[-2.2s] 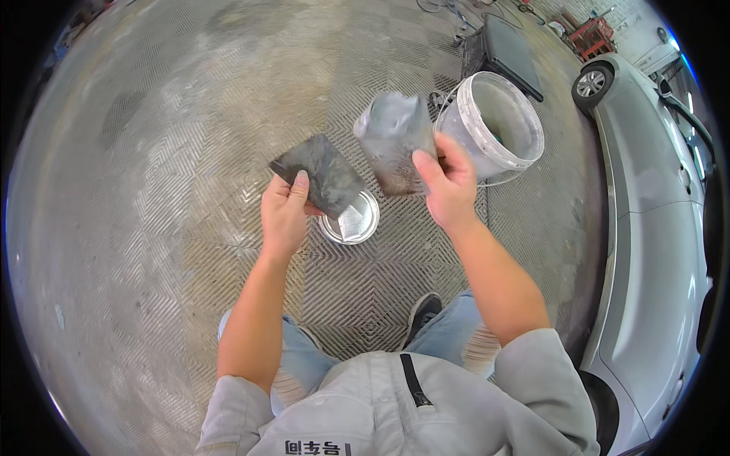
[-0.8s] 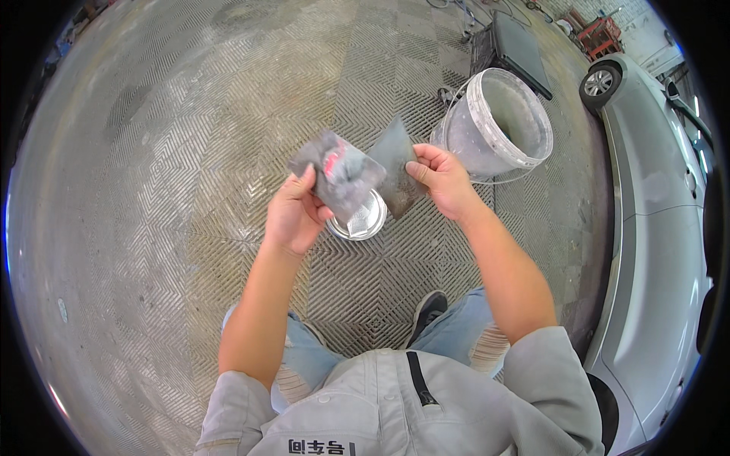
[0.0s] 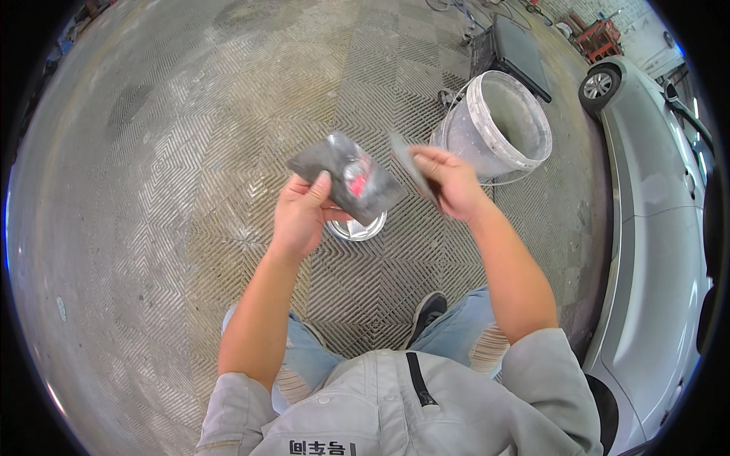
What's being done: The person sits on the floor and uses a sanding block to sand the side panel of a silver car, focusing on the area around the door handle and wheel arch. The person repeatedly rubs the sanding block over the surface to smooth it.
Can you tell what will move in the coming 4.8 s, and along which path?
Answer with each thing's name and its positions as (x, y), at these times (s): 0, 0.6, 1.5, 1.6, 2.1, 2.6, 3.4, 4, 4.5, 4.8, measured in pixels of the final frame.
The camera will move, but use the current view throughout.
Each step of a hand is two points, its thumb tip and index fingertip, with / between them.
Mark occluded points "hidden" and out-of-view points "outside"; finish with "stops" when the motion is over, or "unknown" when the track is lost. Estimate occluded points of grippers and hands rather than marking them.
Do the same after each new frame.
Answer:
dark rectangular metal putty scraper: (347, 178) (349, 176) (334, 170) (353, 181) (346, 175) (298, 154) (345, 173) (364, 186) (378, 191) (372, 190)
grey and rusty brown metal putty spreader: (413, 169) (402, 146) (403, 157) (397, 166) (410, 136) (405, 140) (401, 143) (382, 141) stops
left hand: (322, 171)/(336, 165) (330, 175)/(340, 170) (314, 171)/(325, 162) (333, 178)/(343, 169) (322, 173)/(335, 166) (276, 164)/(286, 155) (313, 171)/(326, 164) (335, 179)/(348, 172) (347, 184)/(362, 179) (341, 181)/(356, 176)
right hand: (413, 160)/(396, 156) (420, 153)/(416, 145) (406, 180)/(399, 158) (411, 180)/(397, 156) (406, 170)/(434, 130) (403, 166)/(432, 131) (389, 179)/(440, 113) (390, 175)/(387, 133) (380, 176)/(380, 132) (379, 176)/(376, 134)

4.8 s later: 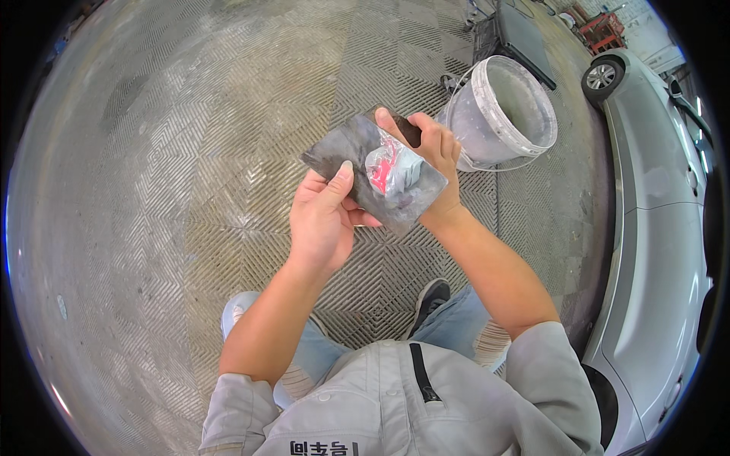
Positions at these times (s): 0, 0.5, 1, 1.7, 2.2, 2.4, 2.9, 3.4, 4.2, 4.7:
dark rectangular metal putty scraper: (376, 172) (322, 145) (346, 158) (336, 156) (334, 158) (331, 157) (295, 143) (266, 138) (395, 200) (386, 188)
grey and rusty brown metal putty spreader: (386, 119) (396, 139) (391, 120) (375, 121) (379, 124) (379, 125) (382, 151) (385, 160) (363, 126) (356, 123)
left hand: (344, 163)/(359, 158) (287, 149)/(301, 136) (317, 158)/(329, 148) (301, 155)/(314, 144) (303, 156)/(317, 146) (301, 156)/(313, 144) (254, 148)/(272, 134) (232, 139)/(247, 129) (368, 184)/(382, 179) (352, 174)/(365, 169)
right hand: (384, 159)/(381, 114) (395, 164)/(381, 116) (382, 165)/(417, 95) (366, 182)/(391, 109) (366, 183)/(401, 103) (365, 185)/(397, 105) (370, 187)/(407, 96) (400, 192)/(406, 103) (393, 146)/(391, 92) (379, 162)/(384, 98)

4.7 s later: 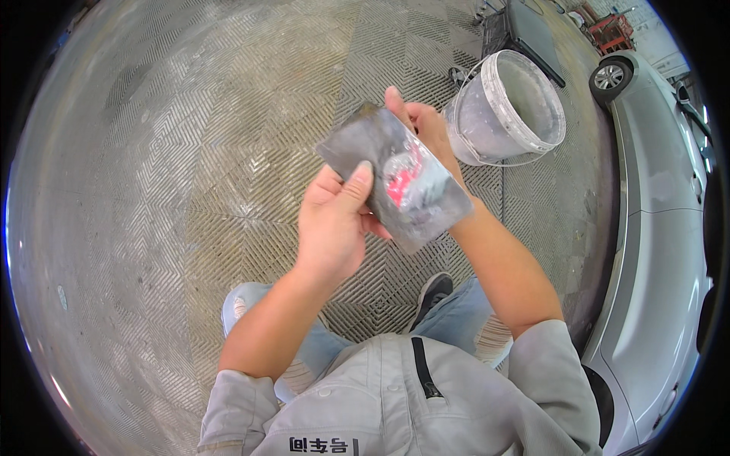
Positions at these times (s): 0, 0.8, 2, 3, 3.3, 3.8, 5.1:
dark rectangular metal putty scraper: (395, 179) (253, 141) (230, 187) (293, 124) (301, 128) (359, 158) (361, 218)
grey and rusty brown metal putty spreader: (365, 112) (361, 194) (372, 254) (369, 175) (366, 169) (413, 117) (427, 141)
left hand: (361, 163)/(374, 159) (243, 131)/(256, 132) (247, 147)/(244, 162) (274, 130)/(280, 117) (295, 142)/(301, 124) (338, 155)/(344, 145) (361, 196)/(355, 206)
right hand: (388, 153)/(395, 87) (381, 183)/(360, 175) (384, 237)/(366, 236) (385, 168)/(384, 161) (380, 170)/(381, 162) (439, 117)/(435, 97) (443, 135)/(432, 117)

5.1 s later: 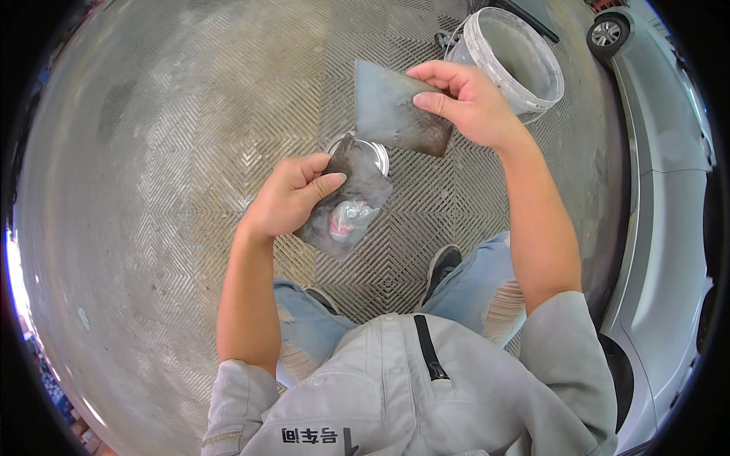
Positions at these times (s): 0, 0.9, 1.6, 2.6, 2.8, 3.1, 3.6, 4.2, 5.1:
dark rectangular metal putty scraper: (343, 199) (339, 192) (315, 235) (302, 132) (313, 129) (325, 140) (300, 122) (305, 130) (306, 129)
grey and rusty brown metal putty spreader: (401, 109) (415, 107) (353, 166) (384, 108) (396, 88) (387, 114) (377, 104) (392, 129) (403, 101)
left hand: (339, 177)/(336, 188) (332, 168)/(332, 179) (316, 181)/(332, 177) (265, 128)/(284, 116) (276, 128)/(294, 118) (287, 130)/(304, 122) (272, 130)/(284, 120) (282, 137)/(291, 123) (284, 132)/(296, 118)
right hand: (417, 101)/(403, 84) (429, 98)/(415, 80) (375, 145)/(354, 126) (398, 106)/(394, 90) (408, 87)/(405, 70) (396, 106)/(390, 88) (407, 108)/(412, 106) (391, 115)/(378, 113) (419, 128)/(410, 107)

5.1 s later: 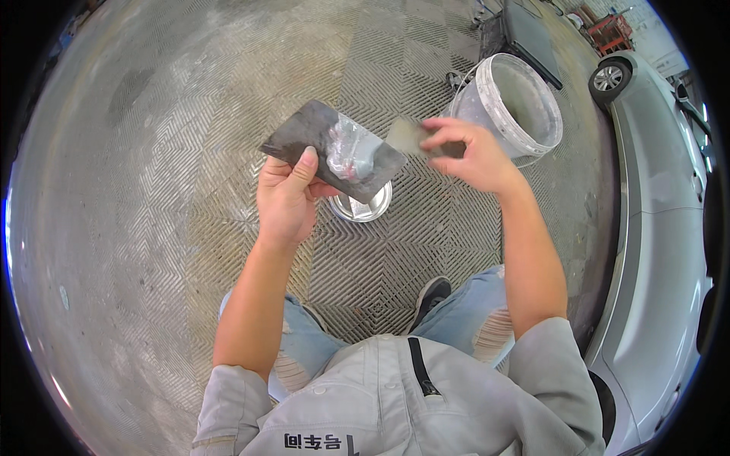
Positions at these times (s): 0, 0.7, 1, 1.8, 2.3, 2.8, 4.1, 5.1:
dark rectangular metal putty scraper: (334, 150) (342, 159) (329, 147) (321, 150) (326, 146) (340, 153) (353, 161) (333, 164)
grey and rusty brown metal putty spreader: (421, 138) (383, 146) (432, 142) (412, 138) (424, 155) (426, 156) (414, 115) (392, 145)
left hand: (314, 151)/(326, 139) (323, 157)/(332, 145) (301, 149)/(314, 140) (290, 145)/(302, 144) (296, 142)/(313, 135) (313, 151)/(327, 140) (325, 155)/(336, 152) (300, 149)/(310, 150)
right hand: (432, 163)/(427, 144) (412, 181)/(398, 154) (430, 151)/(425, 138) (430, 144)/(422, 133) (429, 147)/(414, 139) (422, 138)/(415, 143) (412, 144)/(442, 102) (403, 171)/(404, 127)

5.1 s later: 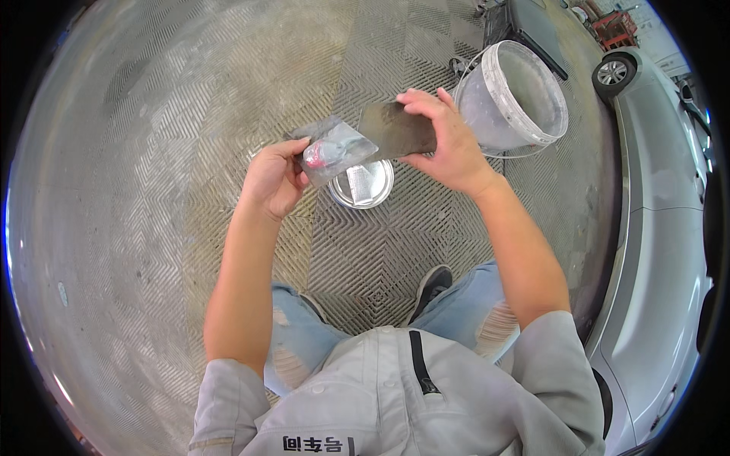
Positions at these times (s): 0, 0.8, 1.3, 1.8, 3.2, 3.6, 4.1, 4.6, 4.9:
dark rectangular metal putty scraper: (333, 149) (342, 138) (292, 118) (299, 118) (303, 121) (321, 126) (327, 132) (316, 130) (317, 138)
grey and rusty brown metal putty spreader: (396, 130) (411, 147) (417, 126) (408, 128) (357, 173) (366, 154) (379, 146) (374, 134) (373, 140)
left hand: (298, 133)/(309, 135) (312, 129)/(323, 122) (259, 120)/(270, 115) (265, 118)/(274, 107) (304, 140)/(312, 120) (322, 142)/(330, 126) (307, 123)/(324, 119) (295, 122)/(311, 117) (304, 128)/(319, 125)
right hand: (407, 158)/(409, 111) (411, 136)/(387, 132) (424, 125)/(414, 119) (420, 122)/(411, 118) (368, 161)/(365, 159) (385, 144)/(384, 140) (394, 173)/(383, 146) (397, 161)/(385, 141) (391, 165)/(377, 146)

